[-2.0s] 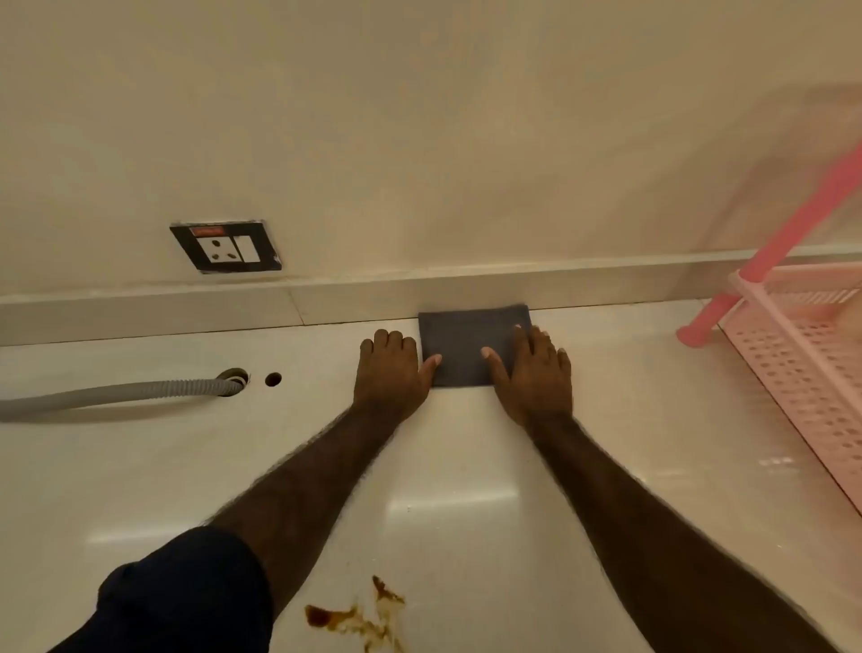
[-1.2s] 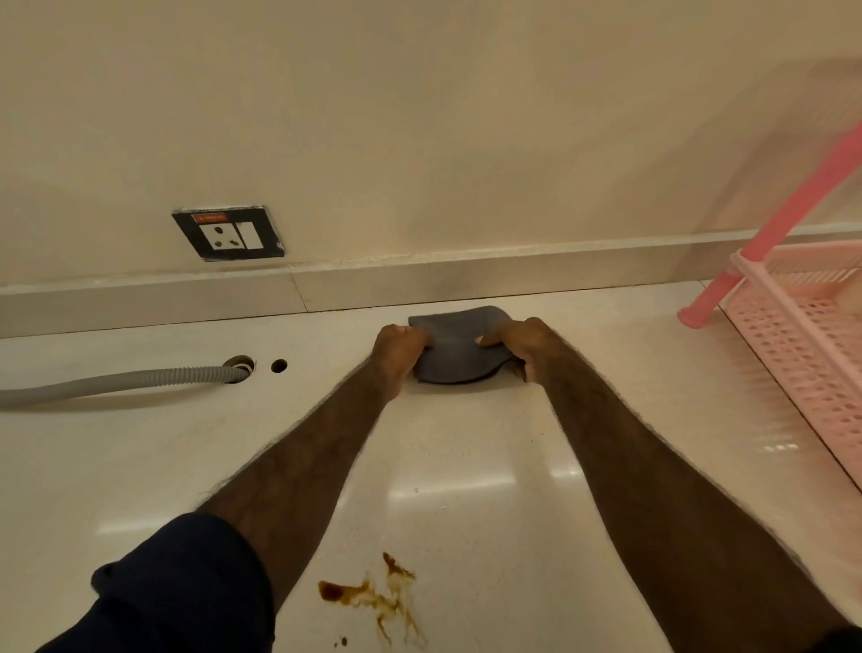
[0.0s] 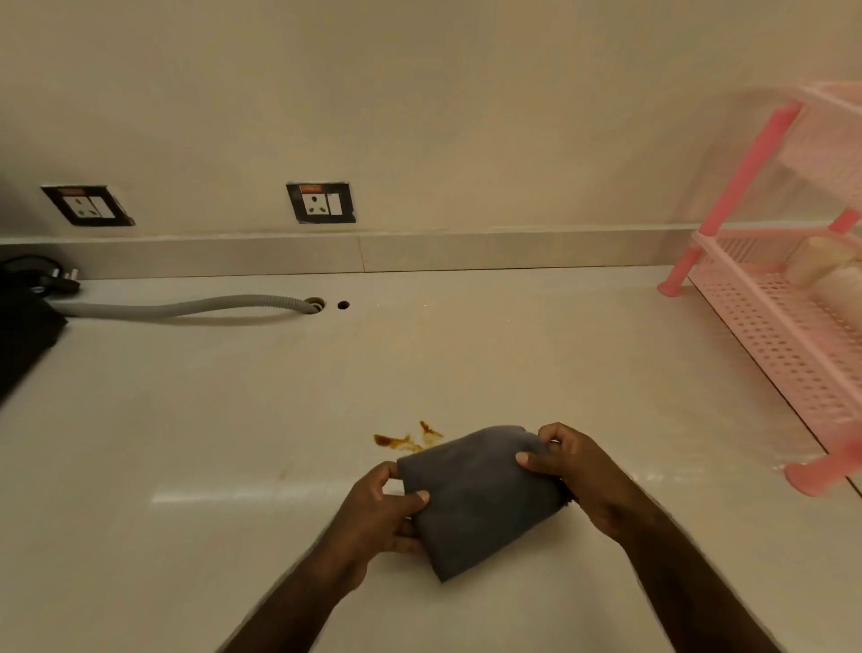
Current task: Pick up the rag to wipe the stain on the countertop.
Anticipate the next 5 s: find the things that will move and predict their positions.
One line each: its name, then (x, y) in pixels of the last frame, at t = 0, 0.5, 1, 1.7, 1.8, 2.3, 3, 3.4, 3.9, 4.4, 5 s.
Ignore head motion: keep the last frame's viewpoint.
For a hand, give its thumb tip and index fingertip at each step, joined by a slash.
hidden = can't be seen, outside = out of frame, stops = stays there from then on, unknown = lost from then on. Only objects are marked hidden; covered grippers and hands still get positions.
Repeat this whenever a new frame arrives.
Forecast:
dark gray rag: (482, 495) (473, 506) (474, 491) (480, 475) (475, 470) (484, 472) (429, 484) (434, 453) (439, 460) (445, 481) (422, 481)
left hand: (428, 498)/(418, 475) (361, 480)/(359, 480) (310, 498)/(280, 459) stops
right hand: (514, 456)/(530, 453) (502, 467)/(515, 445) (429, 480)/(476, 427) (440, 444)/(500, 416) (429, 441)/(494, 415) (437, 460)/(482, 406) (380, 488)/(422, 419) (388, 448)/(431, 391) (391, 469)/(428, 406) (396, 482)/(435, 416) (373, 490)/(410, 417)

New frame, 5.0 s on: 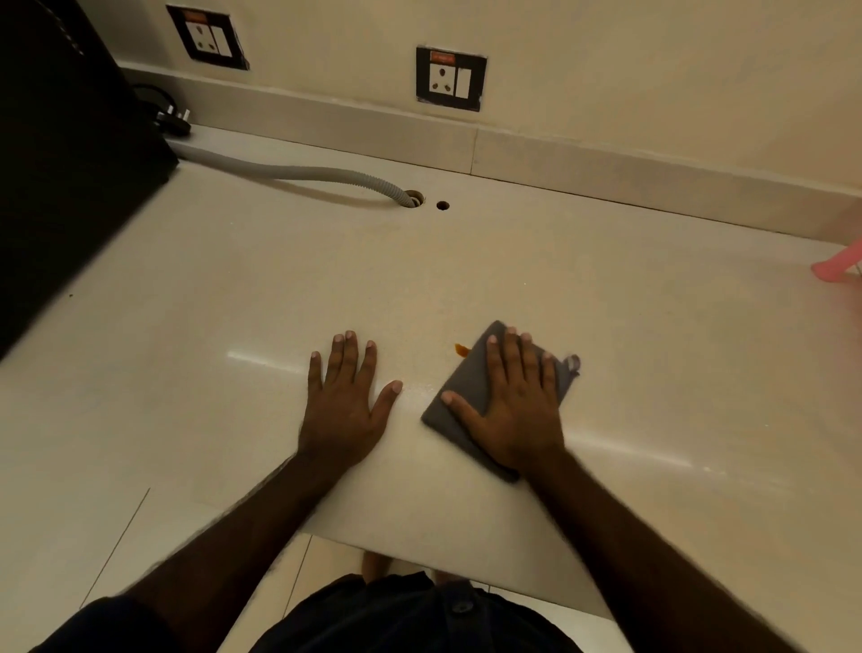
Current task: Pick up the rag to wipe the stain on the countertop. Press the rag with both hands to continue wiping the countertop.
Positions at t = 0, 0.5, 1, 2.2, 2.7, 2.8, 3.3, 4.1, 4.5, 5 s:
dark gray rag: (501, 400) (544, 385) (548, 401) (515, 412) (428, 395) (457, 423) (462, 333) (388, 336) (379, 403) (549, 414)
left hand: (393, 383)/(366, 339) (393, 383)/(367, 340) (393, 382)/(367, 340) (348, 371)/(327, 336) (338, 370)/(323, 335) (334, 369)/(319, 334) (301, 362)/(287, 330) (361, 326)/(368, 292) (361, 402)/(354, 358) (537, 412)/(536, 363)
right hand: (451, 394)/(499, 336) (490, 374)/(537, 325) (500, 399)/(540, 349) (470, 423)/(498, 361) (386, 416)/(414, 351) (411, 443)/(428, 372) (401, 321)/(421, 282) (372, 343)/(391, 297) (364, 429)/(377, 361) (552, 423)/(563, 372)

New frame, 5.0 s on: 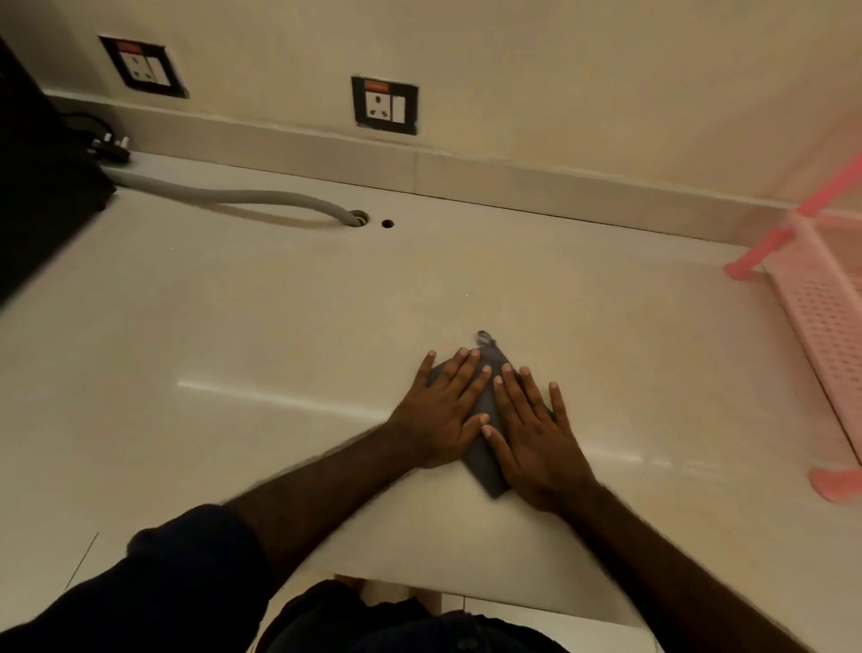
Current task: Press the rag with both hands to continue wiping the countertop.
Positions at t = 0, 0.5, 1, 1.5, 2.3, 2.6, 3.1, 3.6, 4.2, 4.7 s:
dark gray rag: (490, 417) (547, 431) (430, 344) (318, 403) (482, 417) (525, 501) (597, 482) (551, 405) (456, 505) (564, 527)
left hand: (479, 416)/(478, 369) (539, 425)/(547, 380) (413, 342)/(417, 304) (301, 413)/(286, 369) (468, 422)/(460, 374) (509, 495)/(502, 435) (579, 468)/(584, 420) (530, 404)/(534, 362) (432, 519)/(426, 457) (548, 538)/(546, 476)
right hand: (491, 426)/(502, 376) (550, 436)/(579, 406) (420, 347)/(446, 316) (312, 418)/(320, 368) (481, 434)/(495, 382) (521, 510)/(542, 452) (592, 484)/(625, 449) (544, 418)/(567, 379) (448, 530)/(467, 463) (569, 548)/(590, 491)

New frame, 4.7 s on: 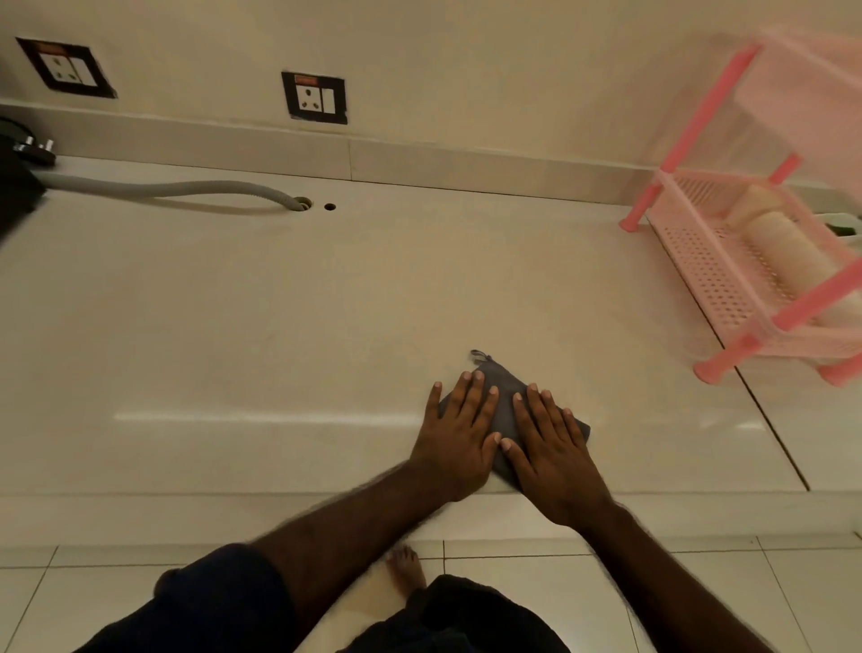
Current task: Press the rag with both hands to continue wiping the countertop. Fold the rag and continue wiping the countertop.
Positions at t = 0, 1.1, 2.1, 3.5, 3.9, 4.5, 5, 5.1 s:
dark gray rag: (509, 424) (542, 412) (483, 319) (275, 383) (415, 389) (512, 426) (298, 397) (298, 415)
left hand: (497, 433)/(491, 388) (285, 364)/(261, 339) (266, 372)/(241, 344) (162, 376)/(143, 361) (181, 385)/(154, 358) (188, 386)/(162, 360) (179, 383)/(160, 361) (181, 383)/(163, 361)
right hand: (514, 437)/(527, 393) (511, 389)/(530, 354) (439, 303)/(459, 281) (221, 418)/(216, 371) (370, 391)/(373, 347) (464, 396)/(501, 374) (236, 416)/(253, 362) (236, 441)/(243, 384)

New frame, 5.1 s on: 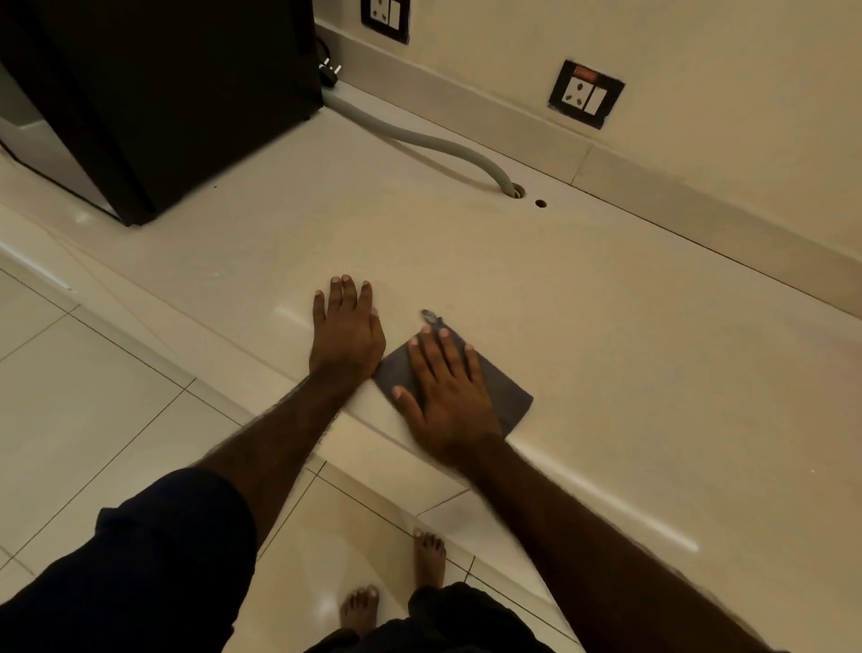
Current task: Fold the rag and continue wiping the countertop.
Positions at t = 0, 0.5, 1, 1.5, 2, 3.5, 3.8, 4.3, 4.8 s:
dark gray rag: (454, 392) (643, 477) (607, 341) (523, 354) (441, 302) (516, 417) (599, 451) (592, 515) (578, 517)
left hand: (371, 313)/(361, 287) (383, 311)/(364, 285) (383, 308)/(365, 285) (380, 307)/(365, 284) (367, 297)/(352, 274) (493, 428)/(475, 385) (563, 446)/(563, 400) (550, 503)/(562, 454) (502, 525)/(537, 476)
right hand: (397, 388)/(417, 339) (605, 434)/(632, 406) (565, 309)/(601, 302) (479, 330)/(498, 298) (394, 300)/(406, 264) (496, 424)/(485, 372) (572, 446)/(576, 396) (560, 507)/(575, 452) (549, 574)/(567, 512)

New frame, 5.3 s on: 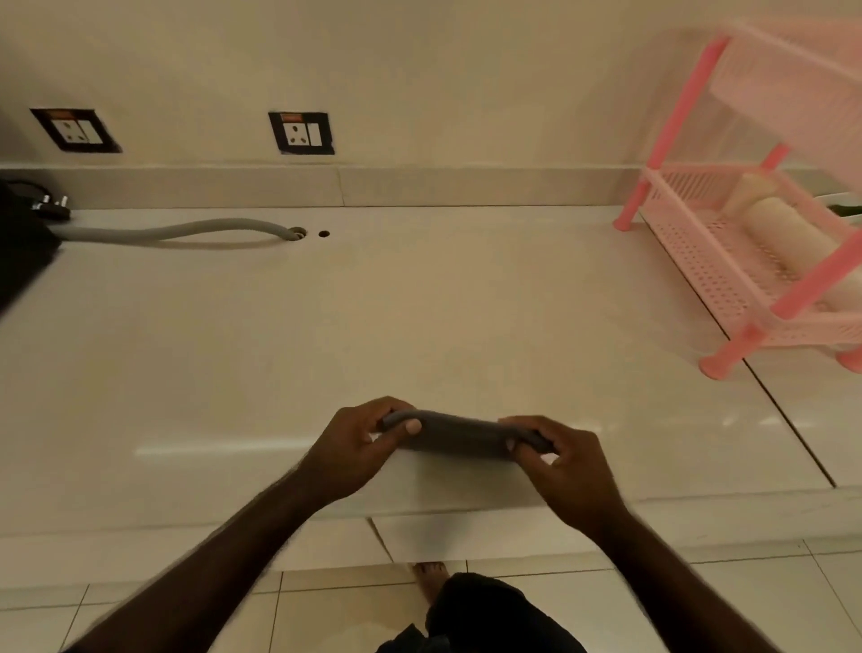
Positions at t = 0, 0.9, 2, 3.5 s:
dark gray rag: (465, 436) (489, 330) (486, 308) (460, 218)
left hand: (414, 414)/(422, 412) (454, 367)/(458, 351) (446, 281)/(441, 287) (441, 221)/(432, 208)
right hand: (516, 434)/(503, 418) (538, 358)/(528, 346) (522, 288)/(520, 284) (455, 217)/(472, 202)

